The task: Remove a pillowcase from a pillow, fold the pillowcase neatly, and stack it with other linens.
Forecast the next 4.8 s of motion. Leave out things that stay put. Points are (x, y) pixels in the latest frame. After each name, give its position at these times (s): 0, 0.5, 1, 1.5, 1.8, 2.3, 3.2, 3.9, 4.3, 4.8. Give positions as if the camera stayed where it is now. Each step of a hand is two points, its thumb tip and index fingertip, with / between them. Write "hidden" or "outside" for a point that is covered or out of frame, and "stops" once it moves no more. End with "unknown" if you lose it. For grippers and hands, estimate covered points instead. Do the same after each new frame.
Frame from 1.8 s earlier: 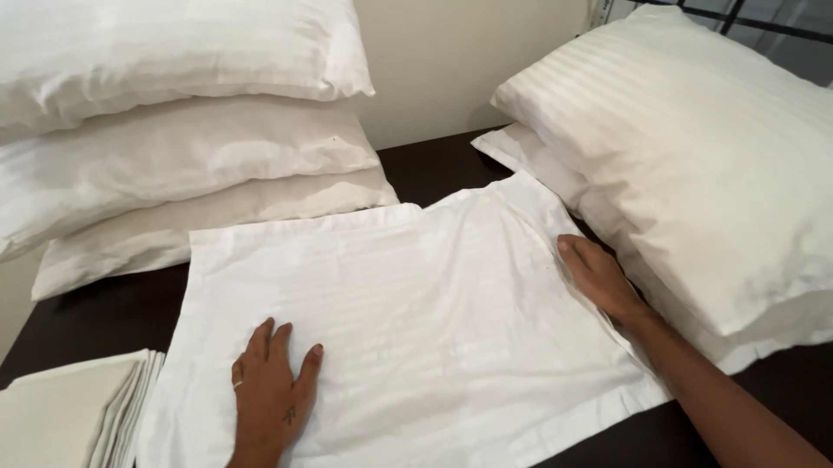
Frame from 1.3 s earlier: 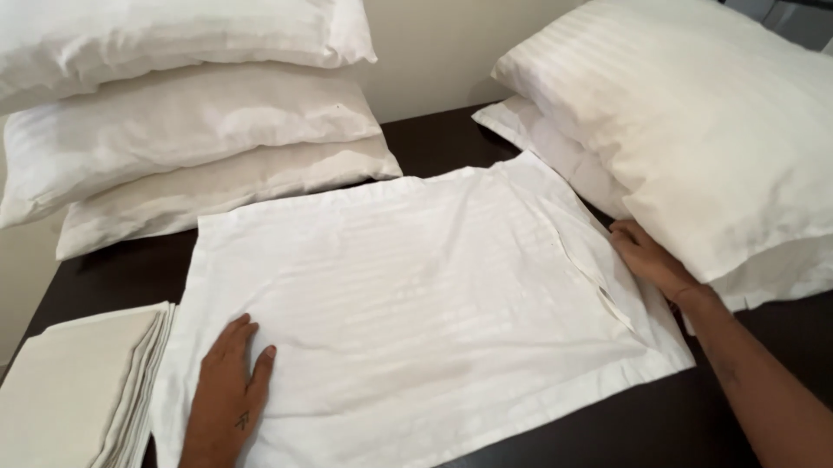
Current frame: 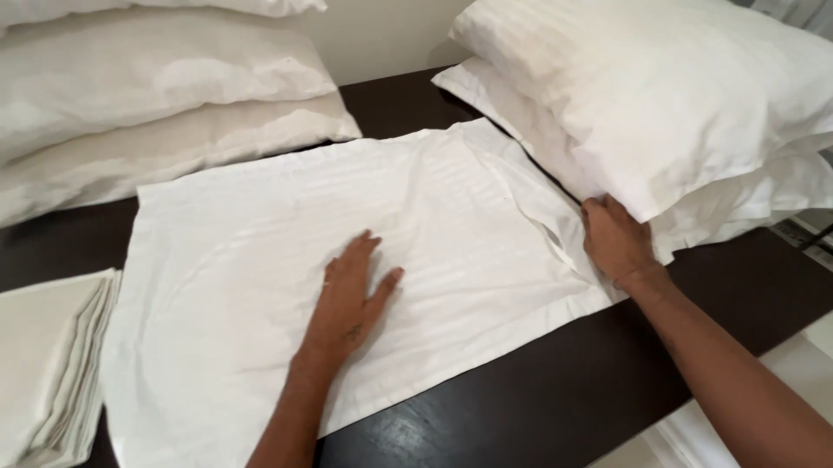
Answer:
white striped pillowcase: (371, 273) (370, 270) (366, 281) (360, 285) (357, 289) (351, 280) (352, 261) (375, 253) (372, 236) (363, 227)
left hand: (395, 278)/(371, 243) (165, 364)/(84, 357) (167, 408)/(107, 430) (297, 328)/(258, 296) (289, 330)/(252, 301) (285, 328)/(247, 303) (295, 311)/(254, 296) (481, 165)/(462, 141) (473, 138)/(464, 123) (476, 123)/(465, 124)
right hand: (583, 222)/(586, 217) (425, 271)/(423, 244) (420, 293)/(421, 250) (500, 245)/(508, 227) (537, 244)/(555, 238) (554, 239)/(556, 244) (527, 189)/(522, 187) (525, 200)/(527, 204) (549, 200)/(550, 214) (554, 208)/(560, 225)

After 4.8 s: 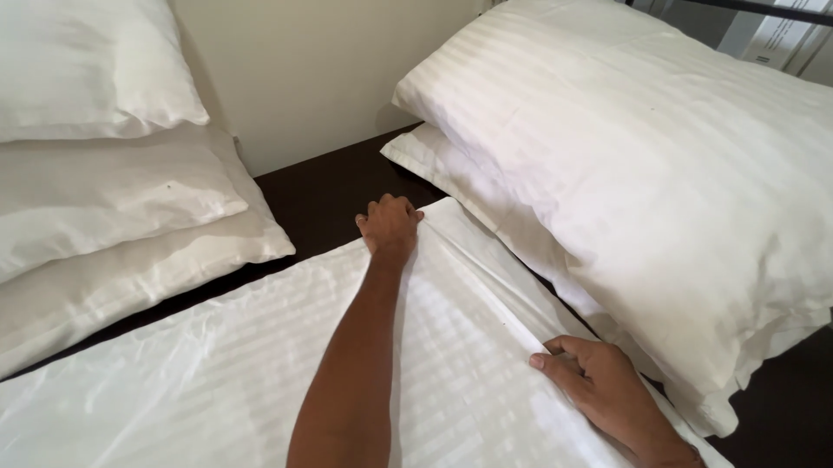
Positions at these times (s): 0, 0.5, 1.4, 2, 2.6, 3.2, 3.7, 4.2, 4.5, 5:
white striped pillowcase: (286, 396) (274, 416) outside outside outside outside outside outside outside outside
left hand: (422, 218)/(410, 218) (439, 226)/(413, 224) outside outside outside outside outside outside outside outside
right hand: (530, 353)/(542, 366) (592, 398)/(602, 388) (524, 365)/(524, 338) outside outside/(374, 433) (417, 392)/(431, 353) (407, 345)/(426, 336) (432, 304)/(434, 314) (429, 260)/(433, 257) (427, 307)/(444, 269)

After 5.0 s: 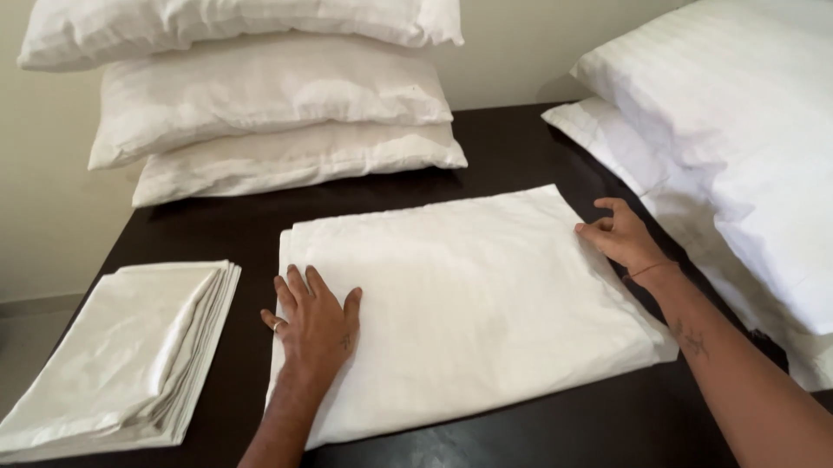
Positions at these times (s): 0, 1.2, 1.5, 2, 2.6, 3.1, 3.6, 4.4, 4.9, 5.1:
white striped pillowcase: (456, 309) (447, 306) (443, 301) (435, 304) (431, 311) (438, 328) (439, 324) (437, 328) (436, 324) (437, 321)
left hand: (348, 293)/(300, 268) (288, 234)/(273, 237) (284, 247)/(270, 245) (278, 255)/(270, 246) (287, 324)/(235, 305) (269, 355)/(225, 333) (255, 383)/(212, 373) (379, 376)/(339, 328) (379, 375)/(336, 329) (414, 331)/(393, 296)
right hand: (575, 226)/(593, 206) (565, 225)/(560, 206) (560, 228)/(557, 208) (556, 231)/(554, 218) (582, 260)/(604, 234) (630, 322)/(646, 309) (655, 323)/(666, 322) (550, 325)/(559, 294) (532, 319)/(557, 276) (474, 295)/(497, 258)

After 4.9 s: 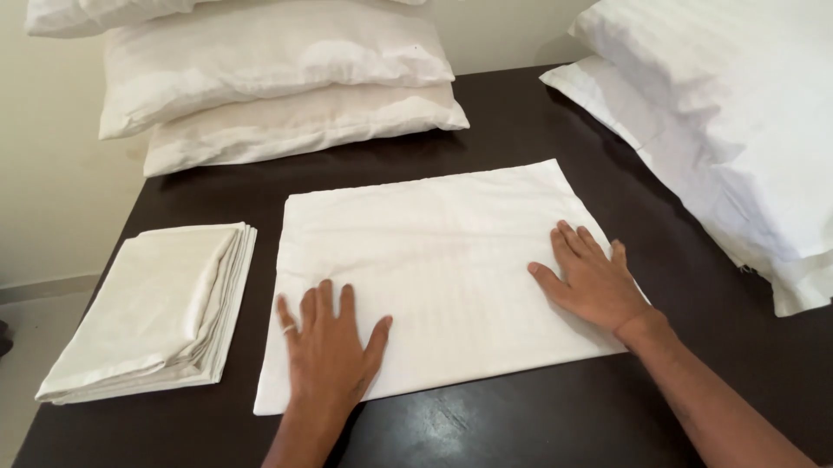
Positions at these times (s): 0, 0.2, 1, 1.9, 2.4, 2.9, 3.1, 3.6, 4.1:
left hand: (392, 322)/(349, 284) (423, 281)/(400, 251) (433, 239)/(408, 211) (371, 214)/(353, 192) (333, 217)/(304, 196) (437, 235)/(403, 206) (413, 243)/(378, 211) (443, 290)/(407, 255) (394, 317)/(350, 269)
right hand: (532, 268)/(556, 227) (478, 247)/(498, 213) (457, 220)/(472, 188) (491, 186)/(505, 169) (508, 193)/(522, 165) (469, 218)/(474, 195) (475, 238)/(483, 204) (492, 272)/(495, 244) (551, 284)/(563, 245)

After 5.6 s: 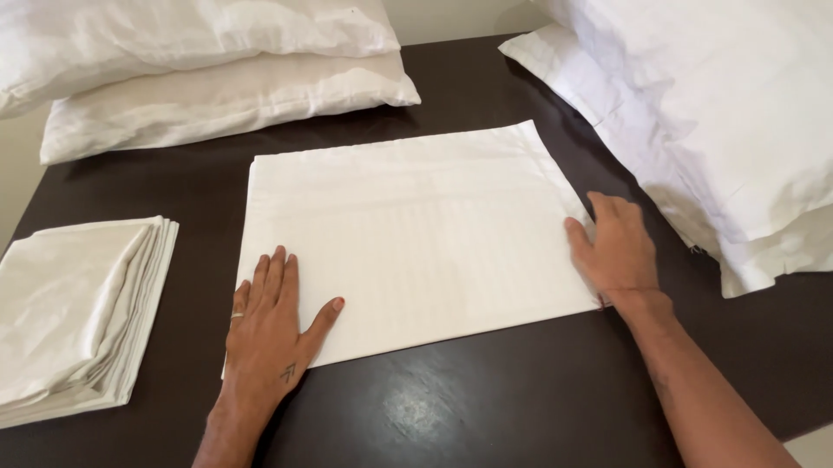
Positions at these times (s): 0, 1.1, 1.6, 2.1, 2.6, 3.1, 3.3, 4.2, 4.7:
white striped pillowcase: (410, 241) (413, 244) (421, 234) (415, 212) (411, 210) (413, 213) (411, 215) (392, 242) (391, 245)
left hand: (336, 301)/(285, 261) (265, 322)/(241, 347) (395, 220)/(383, 212) (424, 227)/(417, 221) (420, 230)/(414, 221) (420, 231)/(410, 219) (424, 232)/(421, 220) (265, 197)/(269, 198) (261, 195)/(264, 196)
right hand: (563, 224)/(591, 193) (596, 260)/(615, 248) (452, 203)/(456, 189) (427, 222)/(424, 214) (427, 225)/(421, 220) (442, 231)/(423, 218) (481, 218)/(444, 179) (496, 218)/(493, 211) (461, 189)/(457, 183)

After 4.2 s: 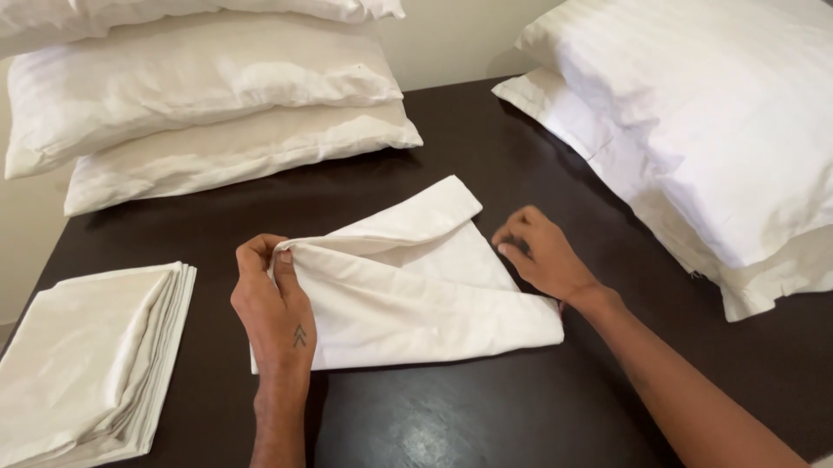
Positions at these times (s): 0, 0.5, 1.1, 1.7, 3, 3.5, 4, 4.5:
white striped pillowcase: (404, 286) (401, 288) (393, 296) (385, 322) (405, 256) (427, 280) (421, 293) (418, 295)
left hand: (282, 248)/(286, 248) (279, 247)/(281, 247) (243, 247)/(240, 245) (200, 282)/(203, 280) (221, 234)/(213, 235) (304, 239)/(272, 236) (301, 315)/(287, 339) (314, 332)/(280, 326)
right hand: (500, 257)/(497, 250) (465, 228)/(461, 223) (459, 208)/(458, 197) (499, 334)/(487, 330) (547, 212)/(550, 203) (527, 206)/(569, 178) (539, 269)/(558, 270) (548, 279)/(573, 251)

